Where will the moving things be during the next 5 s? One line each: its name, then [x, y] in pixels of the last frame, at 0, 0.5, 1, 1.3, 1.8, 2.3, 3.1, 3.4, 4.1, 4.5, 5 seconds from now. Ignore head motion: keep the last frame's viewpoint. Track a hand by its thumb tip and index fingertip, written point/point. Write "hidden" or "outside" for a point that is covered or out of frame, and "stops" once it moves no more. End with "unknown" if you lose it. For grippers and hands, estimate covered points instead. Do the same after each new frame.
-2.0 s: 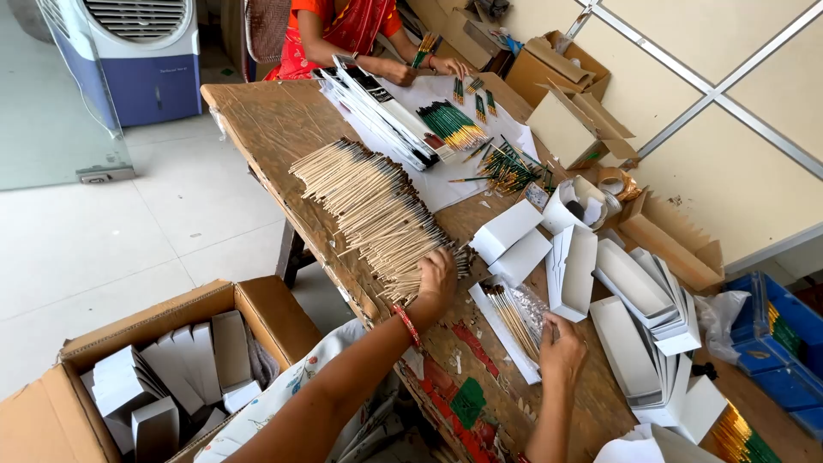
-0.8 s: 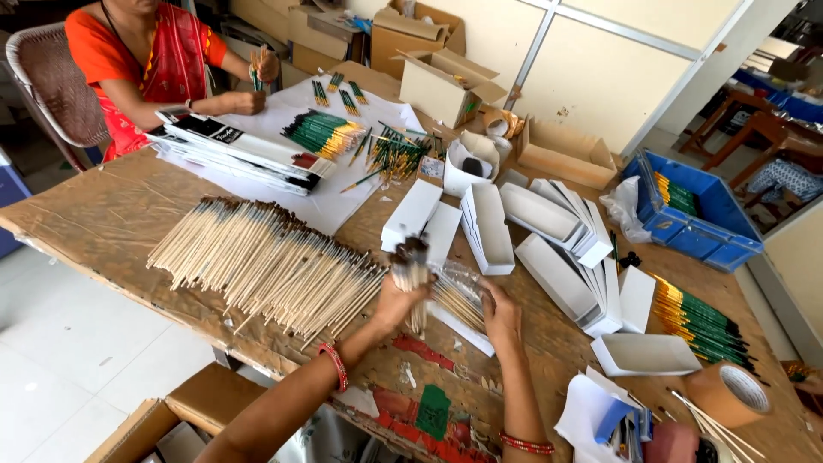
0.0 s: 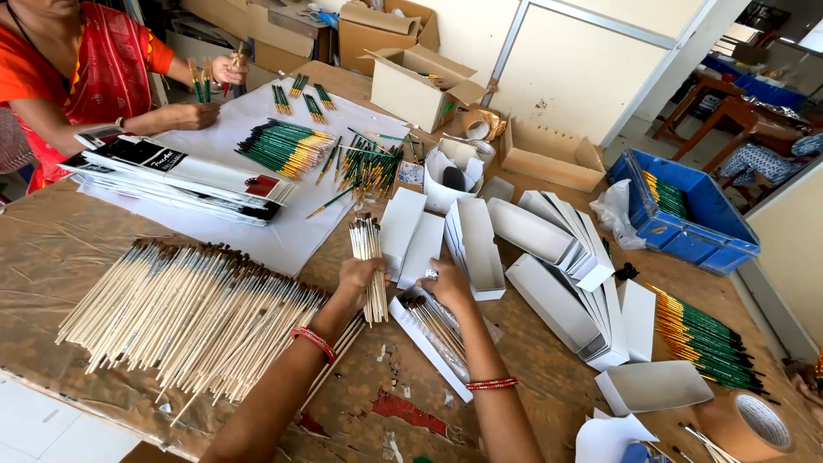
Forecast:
bunch of wooden paintbrushes: [369, 268] [372, 289] [414, 341] [418, 342] [410, 354] [409, 358] [415, 358] [415, 356] [416, 358] [418, 356] [398, 361]
single wooden paintbrush: hidden hidden hidden hidden hidden hidden [470, 367] [468, 380] [463, 389] [464, 390] outside
left hand: [384, 266]/[384, 264] [388, 299]/[390, 288] [427, 370]/[435, 352] [428, 368]/[437, 346] [425, 372]/[429, 352] [424, 375]/[427, 352] [433, 384]/[430, 362] [433, 384]/[431, 360] [435, 383]/[434, 361] [436, 383]/[434, 357] [415, 385]/[418, 363]
right hand: [418, 282]/[433, 258] [433, 297]/[433, 280] [447, 359]/[450, 347] [446, 340]/[444, 323] [438, 351]/[438, 338] [436, 355]/[438, 339] [456, 349]/[453, 340] [457, 348]/[452, 341] [458, 354]/[455, 352] [455, 357]/[455, 352] outside

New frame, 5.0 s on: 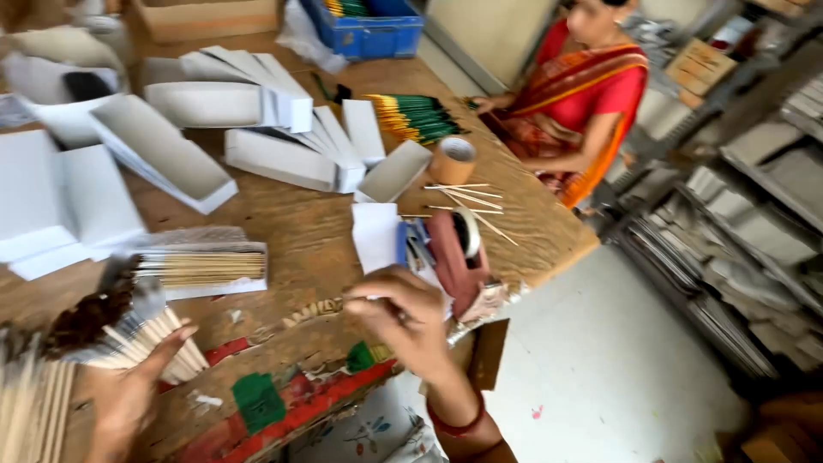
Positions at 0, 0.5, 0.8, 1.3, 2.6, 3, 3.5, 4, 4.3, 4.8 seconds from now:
bunch of wooden paintbrushes: [135, 334] [147, 327] [155, 323] [155, 316] stops
left hand: [176, 340]/[165, 319] [189, 332]/[172, 307] [191, 327]/[190, 310] [188, 321]/[183, 304] [190, 318]/[182, 306] [180, 321]/[174, 305] [186, 320]/[180, 305] stops
right hand: [354, 306]/[355, 293] [500, 214]/[505, 203] [283, 251]/[268, 231] [184, 295]/[172, 278] [205, 267]/[195, 261] [186, 297]/[182, 284] [176, 303]/[173, 292] [189, 290]/[181, 276] [185, 304]/[183, 290] [180, 307]/[180, 292]

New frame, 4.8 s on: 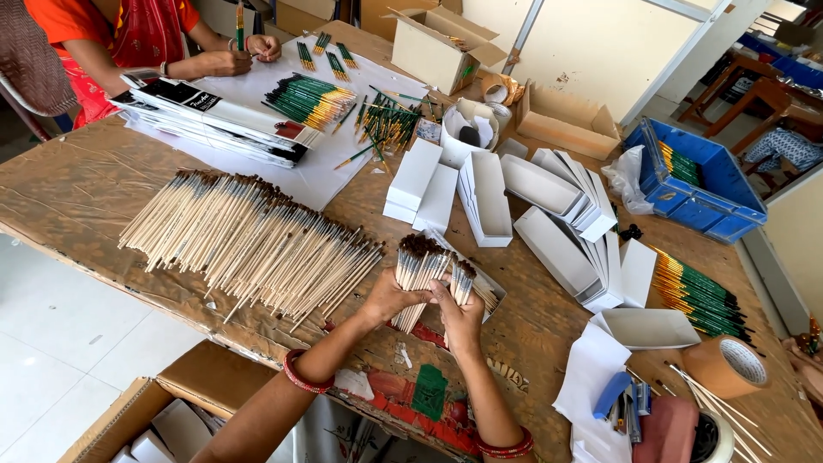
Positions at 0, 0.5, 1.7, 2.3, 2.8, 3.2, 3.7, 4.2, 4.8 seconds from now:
bunch of wooden paintbrushes: [417, 279] [415, 278] [416, 280] [412, 280] [394, 269] [412, 275] stops
small bunch of wooden paintbrushes: [459, 293] [465, 292] [461, 293] [458, 292] [464, 263] hidden hidden hidden hidden
left hand: [432, 297]/[433, 283] [430, 295]/[431, 285] [432, 296]/[434, 283] [430, 295]/[432, 285] [413, 274]/[412, 273] [428, 293]/[429, 283] stops
right hand: [437, 286]/[440, 277] [449, 281]/[453, 270] [439, 286]/[442, 278] [437, 287]/[436, 284] [454, 267]/[458, 258] [450, 273]/[456, 253] [435, 283]/[438, 271] [457, 277]/[454, 266] [441, 282]/[440, 272]

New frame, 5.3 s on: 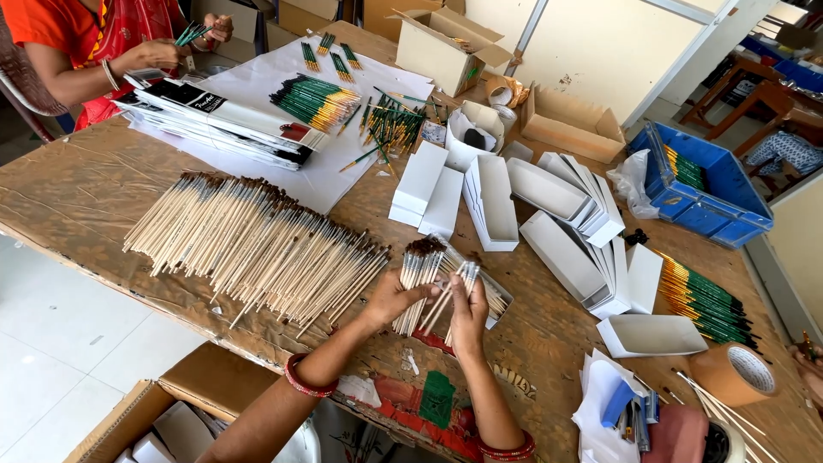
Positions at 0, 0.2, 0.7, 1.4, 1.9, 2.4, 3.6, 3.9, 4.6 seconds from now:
bunch of wooden paintbrushes: [418, 283] [420, 283] [420, 282] [418, 284] [350, 295] [345, 294] [368, 337] [353, 324] [412, 351]
white box of paintbrushes: [464, 279] [464, 279] [464, 279] [464, 279] [464, 279] [464, 279] [460, 290] [434, 333] [445, 383]
small bunch of wooden paintbrushes: [463, 293] [469, 292] [467, 294] [461, 294] [456, 280] [452, 270] hidden hidden hidden
small white paper sheet: hidden hidden hidden hidden hidden hidden hidden [596, 411] [588, 389]
clear bubble wrap: hidden hidden hidden hidden hidden [484, 268] [450, 312] [441, 324] [462, 407]
left hand: [435, 291]/[439, 283] [435, 293]/[439, 285] [435, 294]/[436, 284] [434, 295]/[436, 286] [360, 293]/[354, 274] [378, 291]/[359, 254] [393, 348]/[395, 329] [369, 345]/[364, 334] [404, 377]/[409, 345]
right hand: [456, 280]/[451, 272] [454, 280]/[455, 271] [450, 282]/[453, 271] [442, 286]/[443, 276] [442, 287]/[438, 278] [447, 286]/[463, 259] [468, 320]/[469, 289] [454, 369]/[448, 357] [573, 384]/[569, 379]

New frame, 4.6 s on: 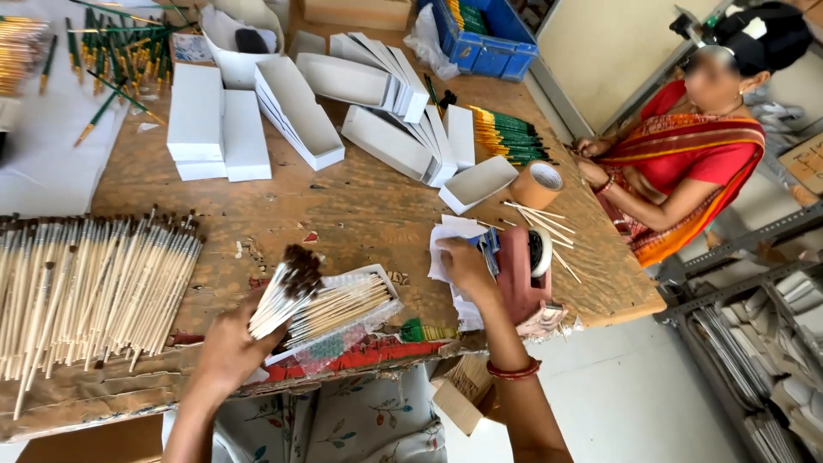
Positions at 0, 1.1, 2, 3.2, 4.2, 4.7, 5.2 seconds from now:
bunch of wooden paintbrushes: [280, 300] [295, 241] [317, 291] [336, 302] [342, 302] [324, 309] [324, 309]
small white paper sheet: [453, 251] [335, 296] [337, 310] hidden hidden hidden hidden
left hand: [283, 328]/[275, 295] [292, 280]/[286, 256] [298, 324]/[292, 289] [332, 333]/[334, 286] [333, 332]/[335, 289] [449, 309]/[433, 260] [452, 306]/[442, 269]
right hand: [439, 254]/[435, 251] [339, 320]/[328, 313] [337, 317]/[367, 301] [377, 358]/[357, 327] [432, 256]/[431, 246] [451, 265]/[452, 263] [457, 250]/[477, 241]

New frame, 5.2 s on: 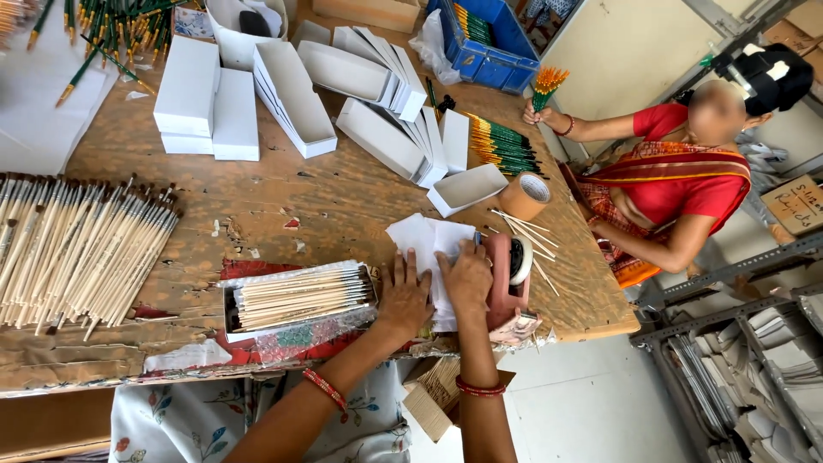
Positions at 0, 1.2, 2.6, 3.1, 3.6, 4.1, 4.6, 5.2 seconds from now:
small white paper sheet: [444, 268] [470, 311] [306, 275] [308, 283] [322, 276] [335, 280] [319, 304] [329, 294]
clear bubble wrap: [306, 331] [306, 331] [306, 331] [306, 331] [359, 273] [372, 292] [317, 299] [316, 279]
left hand: [433, 308]/[427, 270] [434, 310]/[435, 258] [321, 299]/[325, 275] [323, 306]/[321, 273] [326, 297]/[325, 253] [307, 362]/[315, 300] [289, 310]/[315, 289] [324, 312]/[337, 287]
right hand: [444, 253]/[465, 245] [475, 285]/[478, 276] [359, 253]/[350, 242] [336, 285]/[335, 265] [348, 270]/[376, 226] [382, 314]/[356, 286] [346, 301]/[329, 285] [335, 115]/[338, 104]

